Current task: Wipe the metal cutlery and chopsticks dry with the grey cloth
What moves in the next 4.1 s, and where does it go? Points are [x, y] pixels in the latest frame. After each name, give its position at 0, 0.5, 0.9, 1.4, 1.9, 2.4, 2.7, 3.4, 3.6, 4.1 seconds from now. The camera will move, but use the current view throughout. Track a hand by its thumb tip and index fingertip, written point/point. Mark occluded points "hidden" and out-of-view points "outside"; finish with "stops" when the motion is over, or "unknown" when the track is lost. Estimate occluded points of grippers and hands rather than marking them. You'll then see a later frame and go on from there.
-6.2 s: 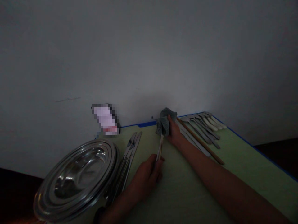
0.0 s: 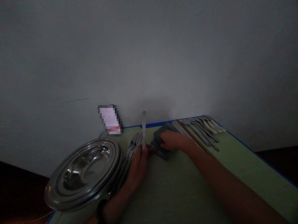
grey cloth: [163, 141] [163, 144] [165, 145] [169, 121] [148, 135] [156, 132] [159, 127] [153, 130] [154, 124] [151, 132]
metal table knife: [144, 137] [144, 137] [147, 138] [153, 137] [155, 141] [156, 145] [158, 142] [153, 142] [153, 139] [151, 140]
left hand: [147, 147]/[150, 148] [147, 147]/[151, 149] [150, 148]/[156, 152] [152, 150]/[156, 151] unknown
right hand: [162, 144]/[161, 144] [161, 156]/[161, 157] [172, 138]/[172, 133] [165, 119]/[166, 119] [150, 126]/[149, 124] [162, 123]/[158, 129] [165, 119]/[160, 125] [159, 121]/[155, 126] [160, 118]/[156, 122] [157, 123]/[153, 130]

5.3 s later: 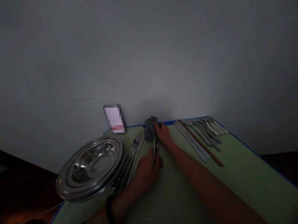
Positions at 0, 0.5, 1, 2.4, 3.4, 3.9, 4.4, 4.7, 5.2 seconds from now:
grey cloth: [151, 129] [155, 130] hidden [159, 126] [158, 129] stops
metal table knife: [154, 142] [156, 138] [157, 134] [157, 140] [158, 142] [156, 142] [160, 142] stops

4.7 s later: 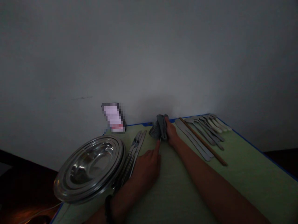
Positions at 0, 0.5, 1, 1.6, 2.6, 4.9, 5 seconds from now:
metal table knife: [160, 141] [159, 141] [159, 140] [158, 140] [157, 141] [169, 145] [169, 145]
left hand: [158, 156]/[160, 142] [159, 156]/[159, 141] [159, 155]/[158, 142] [158, 153]/[158, 141] [158, 154]/[156, 140] [172, 181]/[175, 180] [172, 183]/[176, 182]

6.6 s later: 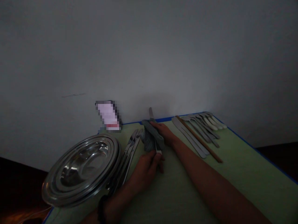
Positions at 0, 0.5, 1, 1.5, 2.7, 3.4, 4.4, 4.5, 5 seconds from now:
grey cloth: [152, 136] [153, 133] [153, 130] [154, 128] [155, 122] [154, 135] [156, 119] [156, 123] [154, 137]
left hand: [162, 153]/[165, 162] [161, 154]/[162, 164] [159, 156]/[160, 166] [155, 153]/[159, 159] [157, 153]/[158, 162] stops

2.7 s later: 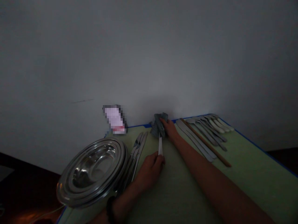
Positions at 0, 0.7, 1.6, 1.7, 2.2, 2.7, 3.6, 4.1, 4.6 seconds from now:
grey cloth: [159, 125] [160, 137] [160, 122] [160, 125] [159, 139] [161, 122] [161, 141] [172, 131] [166, 134]
metal table knife: [160, 141] [159, 139] [161, 139] [162, 140] [162, 138] [162, 139] [165, 139] [173, 150] [167, 148]
left hand: [163, 155]/[164, 164] [163, 154]/[164, 164] [164, 154]/[165, 165] [164, 154]/[165, 163] [164, 156]/[163, 164] [164, 154]/[164, 165] [166, 157]/[164, 168] [173, 182]/[166, 189] [171, 166]/[166, 180]
right hand: [160, 118]/[158, 121] [160, 128]/[160, 134] [162, 115]/[161, 118] [162, 118]/[162, 122] [160, 131]/[161, 135] [162, 115]/[163, 119] [162, 133]/[162, 137] [177, 122]/[169, 125] [170, 125]/[165, 128]

